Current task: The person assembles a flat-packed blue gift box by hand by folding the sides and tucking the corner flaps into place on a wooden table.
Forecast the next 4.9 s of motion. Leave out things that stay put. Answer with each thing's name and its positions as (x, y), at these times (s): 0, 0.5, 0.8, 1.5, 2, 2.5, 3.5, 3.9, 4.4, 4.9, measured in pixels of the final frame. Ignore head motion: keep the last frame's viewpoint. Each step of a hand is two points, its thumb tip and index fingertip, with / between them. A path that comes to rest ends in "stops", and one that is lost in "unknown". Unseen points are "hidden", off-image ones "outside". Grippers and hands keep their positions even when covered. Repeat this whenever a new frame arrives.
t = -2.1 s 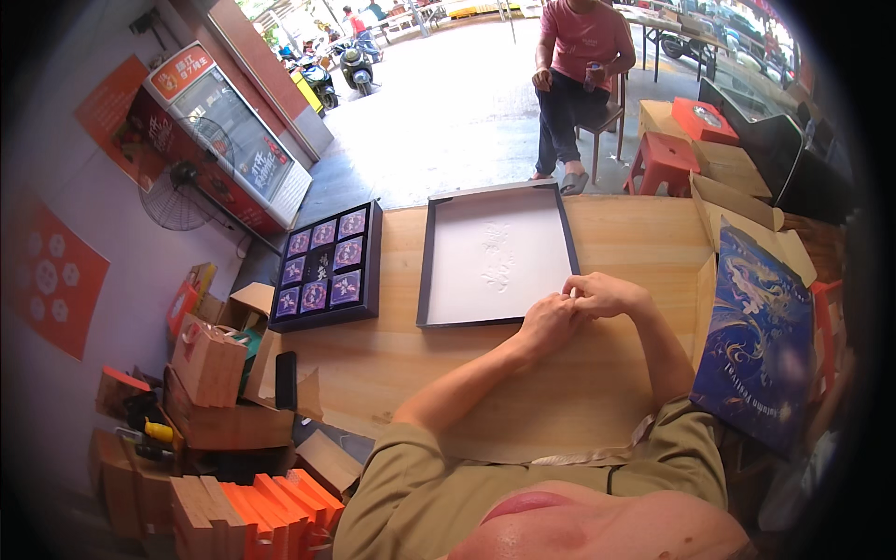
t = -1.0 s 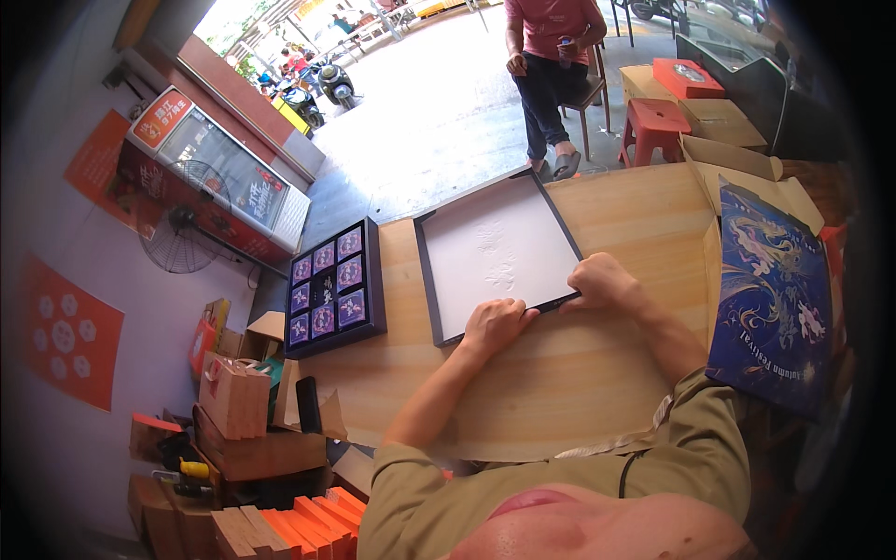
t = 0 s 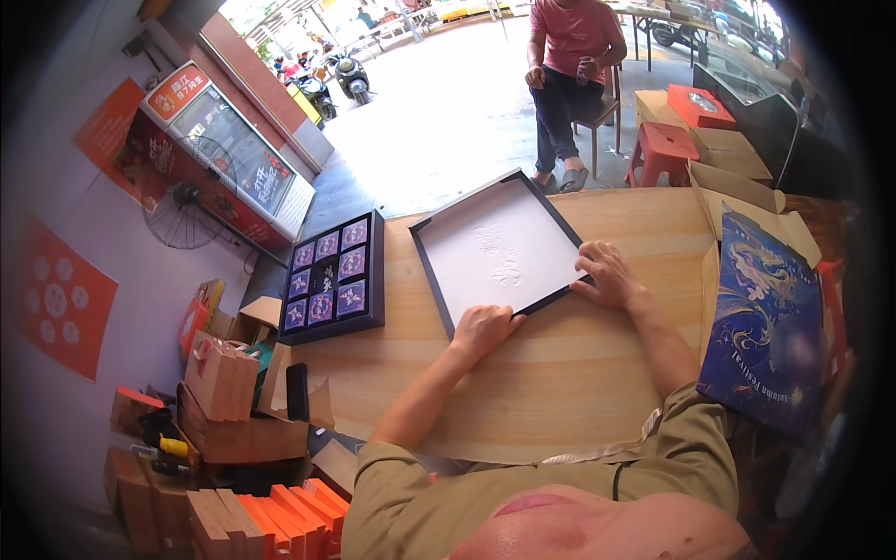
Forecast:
blue gift box lid with white interior: (498, 253) (506, 258) (516, 257) (512, 268) (515, 267) (515, 273) (517, 295) stops
left hand: (523, 319)/(501, 324) (549, 319)/(530, 329) (561, 322)/(543, 331) (562, 333)/(545, 338) (534, 357)/(532, 343) (534, 375)/(538, 356) (560, 402)/(548, 401) (558, 409)/(548, 403) (553, 413)/(545, 407) (546, 412)/(543, 402)
right hand: (574, 284)/(583, 267) (579, 266)/(583, 238) (587, 264)/(593, 236) (583, 267)/(583, 239) stops

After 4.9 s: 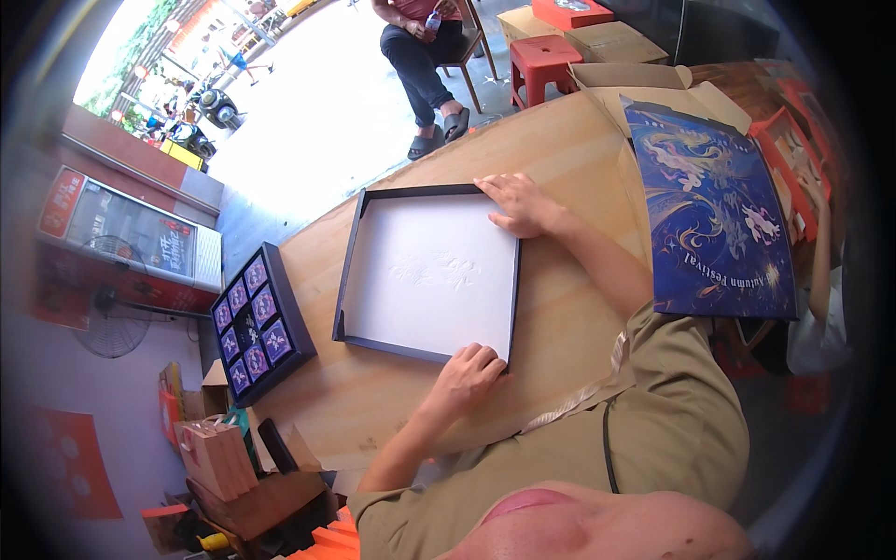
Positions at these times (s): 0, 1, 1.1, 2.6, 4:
blue gift box lid with white interior: (431, 273) (425, 292) (425, 293) (423, 293) (452, 358)
left hand: (507, 376)/(499, 369) (493, 393)/(474, 375) (494, 393)/(474, 375) (489, 375)/(478, 376) (545, 414)/(549, 416)
right hand: (493, 217)/(479, 182) (484, 233)/(468, 197) (484, 233)/(468, 197) (484, 234)/(468, 196) (479, 273)/(445, 248)

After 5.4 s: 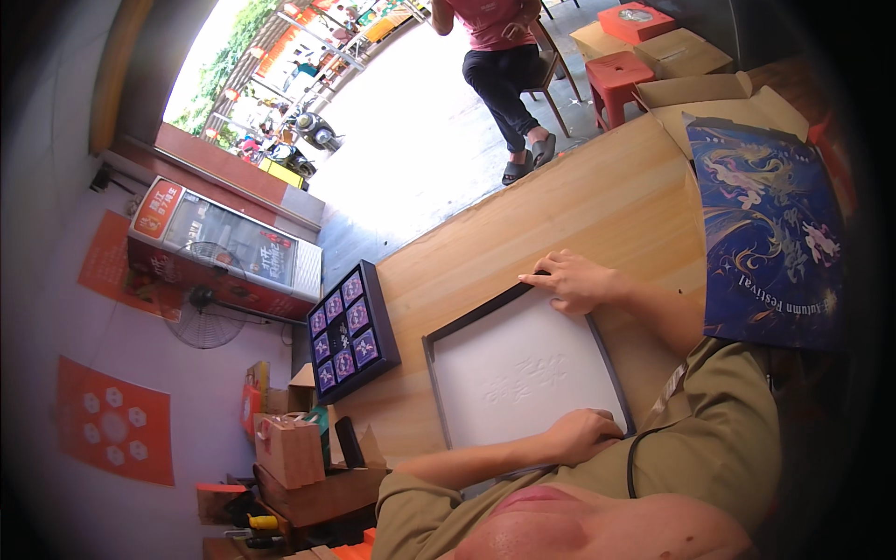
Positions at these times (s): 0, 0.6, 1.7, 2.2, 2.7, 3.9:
blue gift box lid with white interior: (524, 379) (512, 309) (504, 300) (501, 301) (501, 299) (508, 297)
left hand: (615, 442)/(619, 435) (584, 404)/(576, 395) (567, 386)/(574, 369) (577, 383)/(588, 355) stops
right hand: (557, 301)/(524, 277) (573, 237)/(555, 216) (557, 264)/(558, 216) (557, 263)/(556, 215) (558, 261)/(556, 216) (554, 262)/(548, 231)

